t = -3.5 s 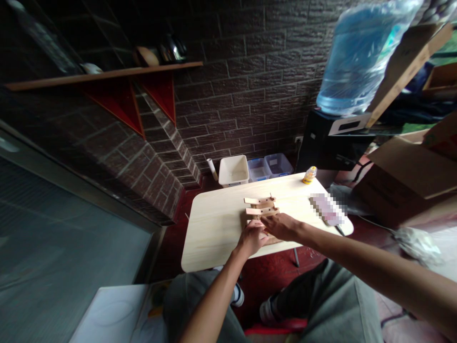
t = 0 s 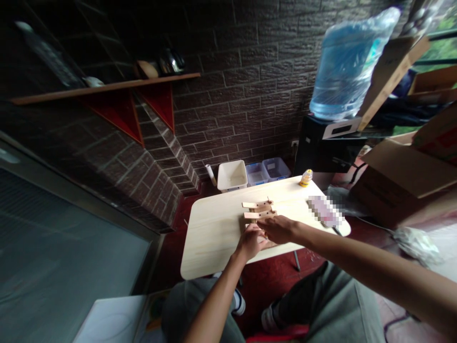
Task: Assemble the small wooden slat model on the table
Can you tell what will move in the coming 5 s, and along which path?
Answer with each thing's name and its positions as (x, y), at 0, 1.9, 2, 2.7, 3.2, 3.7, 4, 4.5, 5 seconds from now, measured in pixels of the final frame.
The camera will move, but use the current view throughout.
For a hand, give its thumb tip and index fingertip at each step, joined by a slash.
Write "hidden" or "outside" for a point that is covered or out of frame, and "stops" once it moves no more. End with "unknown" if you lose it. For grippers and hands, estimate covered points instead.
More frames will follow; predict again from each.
left hand: (265, 241)/(265, 240) (265, 241)/(265, 240) (265, 241)/(265, 239) (265, 241)/(265, 239) (265, 241)/(265, 239) (265, 241)/(265, 240) (265, 241)/(266, 237) (263, 243)/(263, 238) (259, 249)/(246, 237)

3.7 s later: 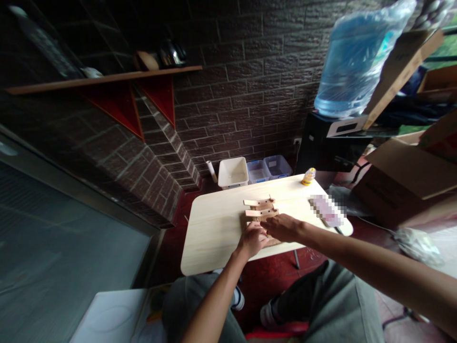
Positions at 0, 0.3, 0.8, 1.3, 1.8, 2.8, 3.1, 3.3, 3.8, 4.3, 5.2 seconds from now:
left hand: (266, 240)/(266, 239) (266, 240)/(268, 235) (264, 242)/(265, 237) (261, 247)/(247, 236) (268, 242)/(262, 233) stops

